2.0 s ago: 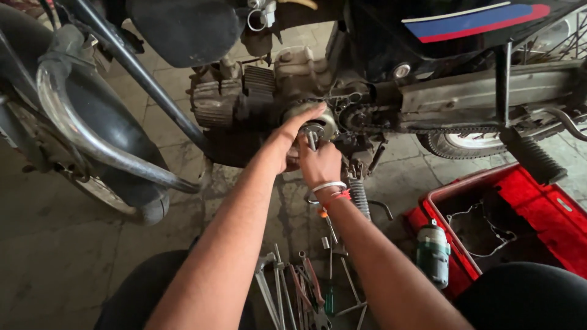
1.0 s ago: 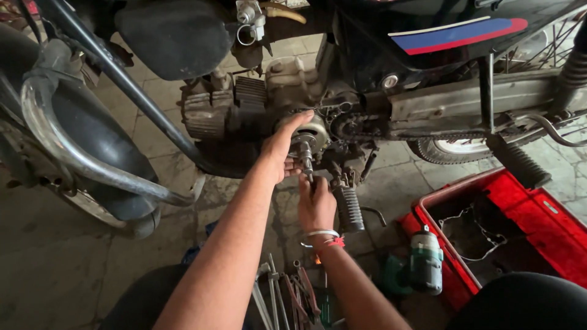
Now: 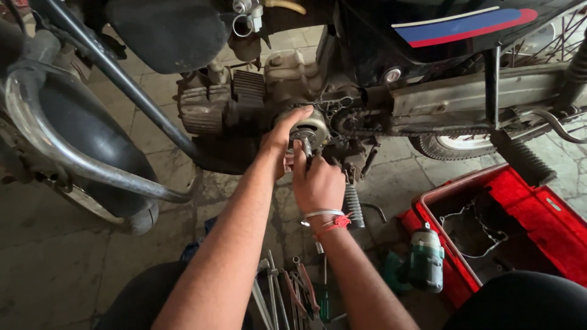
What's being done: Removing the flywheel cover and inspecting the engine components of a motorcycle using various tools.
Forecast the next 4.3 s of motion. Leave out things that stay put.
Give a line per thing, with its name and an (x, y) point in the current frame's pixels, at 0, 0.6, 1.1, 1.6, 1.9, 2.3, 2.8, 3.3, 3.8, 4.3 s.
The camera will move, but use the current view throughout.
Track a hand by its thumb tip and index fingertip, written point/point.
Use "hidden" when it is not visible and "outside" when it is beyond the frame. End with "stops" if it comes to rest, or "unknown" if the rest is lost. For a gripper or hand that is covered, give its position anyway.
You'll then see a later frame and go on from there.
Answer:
T-handle flywheel puller: (307, 150) (306, 149) (304, 148) (305, 147) (306, 145) (307, 145) (316, 167) (302, 149) (302, 145) (313, 147)
round metal flywheel rotor: (305, 129) (303, 126) (303, 129) (302, 133) (299, 131) (298, 134) (291, 140) stops
long steel socket wrench: (272, 301) (272, 301) (272, 301) (272, 301) (272, 301) (272, 301) (272, 301) (272, 301) (271, 307) (294, 285)
left hand: (306, 112)/(304, 118) (305, 110)/(301, 116) (302, 111)/(301, 117) (300, 116)/(305, 118) (301, 115)/(304, 117) (302, 115)/(304, 129) (309, 147)/(322, 179) (297, 139)/(308, 166) (295, 143)/(310, 166) (318, 163)/(319, 170)
right hand: (297, 147)/(309, 172) (297, 147)/(306, 169) (294, 141)/(306, 169) (294, 135)/(305, 158) (290, 136)/(303, 155) (289, 136)/(298, 158) (306, 147)/(339, 159) (264, 321)/(278, 324) outside (303, 296)/(304, 308)

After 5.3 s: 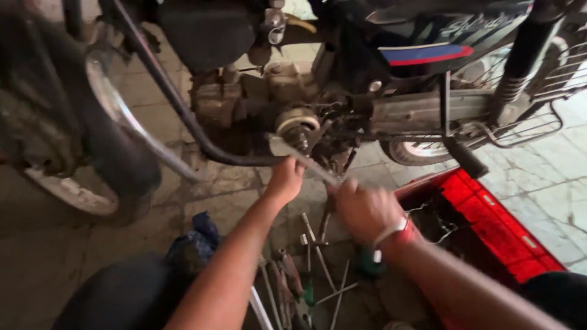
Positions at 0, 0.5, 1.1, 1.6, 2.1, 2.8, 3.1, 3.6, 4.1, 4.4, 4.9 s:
T-handle flywheel puller: (306, 148) (308, 151) (311, 153) (311, 153) (307, 153) (306, 157) (306, 154) (303, 157) (296, 168) (295, 164) (299, 158)
long steel socket wrench: (316, 170) (343, 166) (352, 185) (361, 190) (341, 185) (315, 217) (442, 168) (353, 213) (284, 248) (323, 237) (351, 221)
left hand: (308, 159)/(305, 161) (302, 164)/(304, 160) (301, 161)/(299, 158) (303, 156)/(296, 156) (298, 154)/(292, 157) (304, 152)/(292, 156) (305, 151)/(292, 150) (305, 153)/(290, 149) (312, 140)/(310, 144) (280, 194)/(283, 175) (301, 175)/(297, 176)
right hand: (335, 193)/(348, 196) (362, 194)/(373, 197) (359, 210)/(369, 220) (364, 209)/(364, 225) (349, 206)/(368, 204) (316, 241)/(308, 262) (372, 194)/(376, 197) (383, 192)/(375, 205) (283, 277)/(280, 297) (324, 268)/(321, 285) (347, 254)/(340, 273)

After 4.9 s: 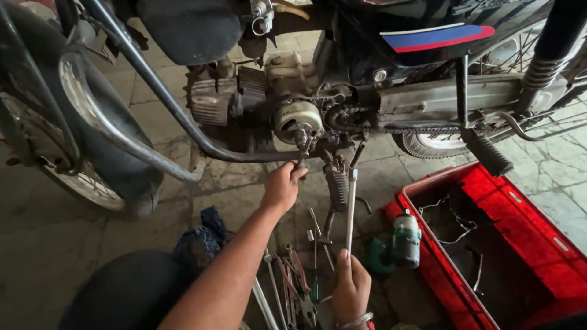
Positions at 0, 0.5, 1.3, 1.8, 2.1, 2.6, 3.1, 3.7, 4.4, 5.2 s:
T-handle flywheel puller: (304, 150) (310, 142) (314, 150) (314, 148) (312, 149) (298, 135) (299, 151) (295, 150) (296, 149) hidden
long steel socket wrench: (350, 220) (336, 214) (369, 64) (347, 195) (410, 164) (261, 273) (315, 288) (312, 301) stops
left hand: (304, 168)/(300, 169) (314, 160)/(309, 164) (305, 158)/(302, 152) (307, 147)/(296, 142) (304, 144)/(293, 143) (318, 159)/(316, 155) (292, 148)/(286, 149) (298, 135)/(287, 122) (297, 137)/(284, 147) (325, 141)/(313, 135)
right hand: (346, 254)/(337, 273) (341, 245)/(338, 260) (376, 138)/(378, 142) (343, 226)/(342, 252) (389, 202)/(377, 219) (264, 282)/(269, 278) (319, 322)/(323, 322) (287, 166)/(308, 163) (314, 152)/(319, 162) (302, 156)/(309, 160)

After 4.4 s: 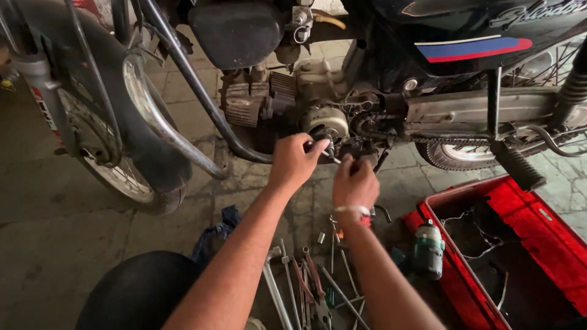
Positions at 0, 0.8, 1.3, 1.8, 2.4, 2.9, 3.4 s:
T-handle flywheel puller: (326, 153) hidden hidden (328, 142) (328, 155) (321, 162) (344, 170)
round metal flywheel rotor: (326, 125) (326, 125) (326, 125) (326, 125) (326, 125) (328, 146) (335, 150)
left hand: (329, 141)/(315, 150) (357, 145)/(345, 140) (348, 131)/(338, 126) (341, 135)/(334, 134) (330, 145)/(318, 153) (307, 134)/(310, 143) (321, 138)/(319, 151)
right hand: (343, 156)/(347, 167) (330, 160)/(336, 165) (332, 161)/(336, 163) (331, 165)/(343, 163) (318, 169)/(339, 164) (325, 154)/(320, 173) (335, 166)/(327, 173)

